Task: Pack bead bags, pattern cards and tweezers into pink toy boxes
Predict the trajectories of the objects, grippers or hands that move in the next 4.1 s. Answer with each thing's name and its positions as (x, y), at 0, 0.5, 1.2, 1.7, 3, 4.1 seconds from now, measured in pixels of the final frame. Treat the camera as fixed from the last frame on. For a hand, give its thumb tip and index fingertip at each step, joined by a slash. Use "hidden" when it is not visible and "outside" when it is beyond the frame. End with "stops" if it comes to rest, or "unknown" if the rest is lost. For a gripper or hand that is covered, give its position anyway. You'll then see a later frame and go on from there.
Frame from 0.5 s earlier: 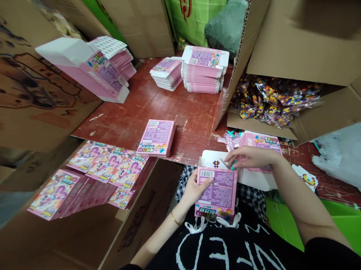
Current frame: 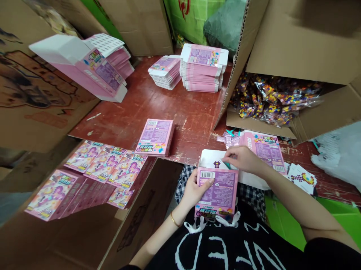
pink toy box: (217, 191) (218, 191) (214, 189) (221, 186) (218, 181) (212, 198)
white pattern card: (220, 164) (226, 161) (311, 134) (305, 174) stops
single teal tweezers: (227, 164) hidden hidden hidden (229, 183) hidden
left hand: (213, 179)/(207, 175) (215, 180)/(208, 176) (210, 177)/(204, 173) (221, 174)/(212, 171) (212, 215)/(191, 164) (199, 162)/(202, 167)
right hand: (222, 157)/(227, 163) (219, 168)/(223, 161) (317, 137)/(321, 140) (328, 177)/(326, 181) (231, 213)/(238, 186) (223, 167)/(220, 165)

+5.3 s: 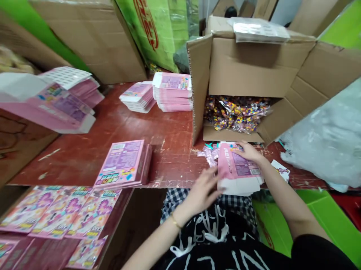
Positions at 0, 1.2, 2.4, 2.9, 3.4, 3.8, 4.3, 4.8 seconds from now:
pink toy box: (240, 164) (204, 206) (205, 209) (183, 201) (177, 177) (175, 171) (174, 174) (174, 174)
left hand: (218, 191)/(221, 174) (197, 181)/(191, 187) (190, 204)/(181, 182) (186, 197)/(178, 186) (178, 169)/(163, 163) (188, 166)/(182, 157) (213, 161)/(212, 156) (208, 147)/(204, 138)
right hand: (234, 150)/(234, 145) (211, 182)/(212, 184) (210, 199)/(204, 202) (200, 160)/(197, 157) (204, 155)/(203, 155) (252, 152)/(254, 149) (278, 164)/(280, 165) (270, 150)/(274, 150)

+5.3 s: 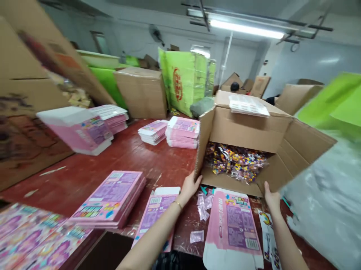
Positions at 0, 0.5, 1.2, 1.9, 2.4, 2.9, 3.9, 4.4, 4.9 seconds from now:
stack of flat pink boxes: (233, 227) (233, 227) (233, 227) (233, 227) (232, 226) (223, 226) outside outside hidden
cardboard carton of bead bags: (240, 144) (239, 144) (236, 142) (236, 141) (236, 142) (235, 142) (231, 138) (233, 136) (234, 140)
left hand: (200, 176)/(201, 171) (200, 184)/(201, 170) (191, 173)/(194, 166) (214, 170)/(213, 169) (214, 169)/(214, 167) (212, 172)/(214, 169) (214, 171)/(213, 167) (219, 168)/(216, 165) (217, 170)/(215, 166)
right hand: (265, 182)/(265, 184) (264, 184)/(271, 187) (269, 184)/(277, 186) (255, 205)/(253, 202) (239, 211)/(244, 204) (230, 218)/(233, 216) outside outside unknown

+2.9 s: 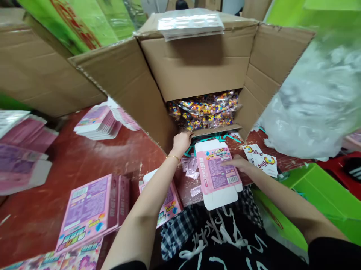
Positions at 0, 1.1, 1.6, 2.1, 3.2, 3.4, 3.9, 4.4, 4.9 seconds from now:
stack of flat pink boxes: (218, 173) (323, 199) (303, 156) hidden (302, 191) stops
cardboard carton of bead bags: (203, 94) (197, 90) (198, 87) (202, 92) (196, 92) (203, 93) stops
bunch of teal tweezers: (206, 140) (206, 140) (206, 140) (206, 140) (204, 139) (206, 154) (207, 164) stops
bunch of small pink packets: (190, 167) (190, 167) (190, 167) (190, 167) (190, 167) (190, 167) (188, 167) (185, 175) (187, 173)
left hand: (191, 137)/(192, 133) (192, 134)/(190, 131) (196, 130)/(193, 128) (195, 132)/(192, 130) (192, 127)/(189, 128) (191, 131)/(190, 129) stops
right hand: (220, 166)/(223, 162) (360, 208)/(348, 202) (332, 160)/(326, 159) unknown

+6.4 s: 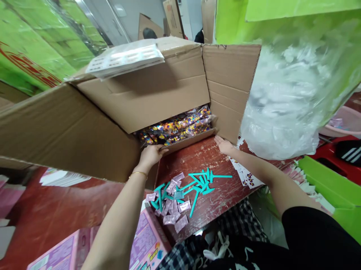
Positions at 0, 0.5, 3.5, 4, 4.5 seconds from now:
left hand: (167, 149)/(164, 148) (168, 151)/(165, 150) (163, 151)/(162, 151) (162, 157)/(164, 154) (169, 165)/(173, 158)
right hand: (221, 146)/(215, 139) (219, 157)/(210, 153) unknown

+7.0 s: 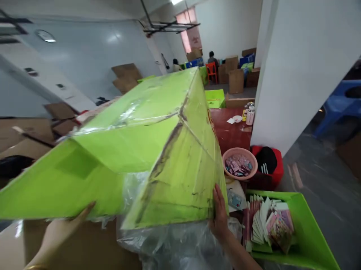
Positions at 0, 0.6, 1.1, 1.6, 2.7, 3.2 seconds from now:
large green carton: (152, 154) (146, 148) (169, 134) (170, 139) (169, 134) (169, 134)
clear bag of white pegboards: (175, 240) (177, 239) (191, 195) (199, 183) (196, 168) (178, 167)
right hand: (214, 212)/(216, 191) (206, 198)/(213, 182) (209, 172)/(216, 157) (218, 198)/(229, 180) (190, 189)/(189, 172) (177, 178)/(179, 163)

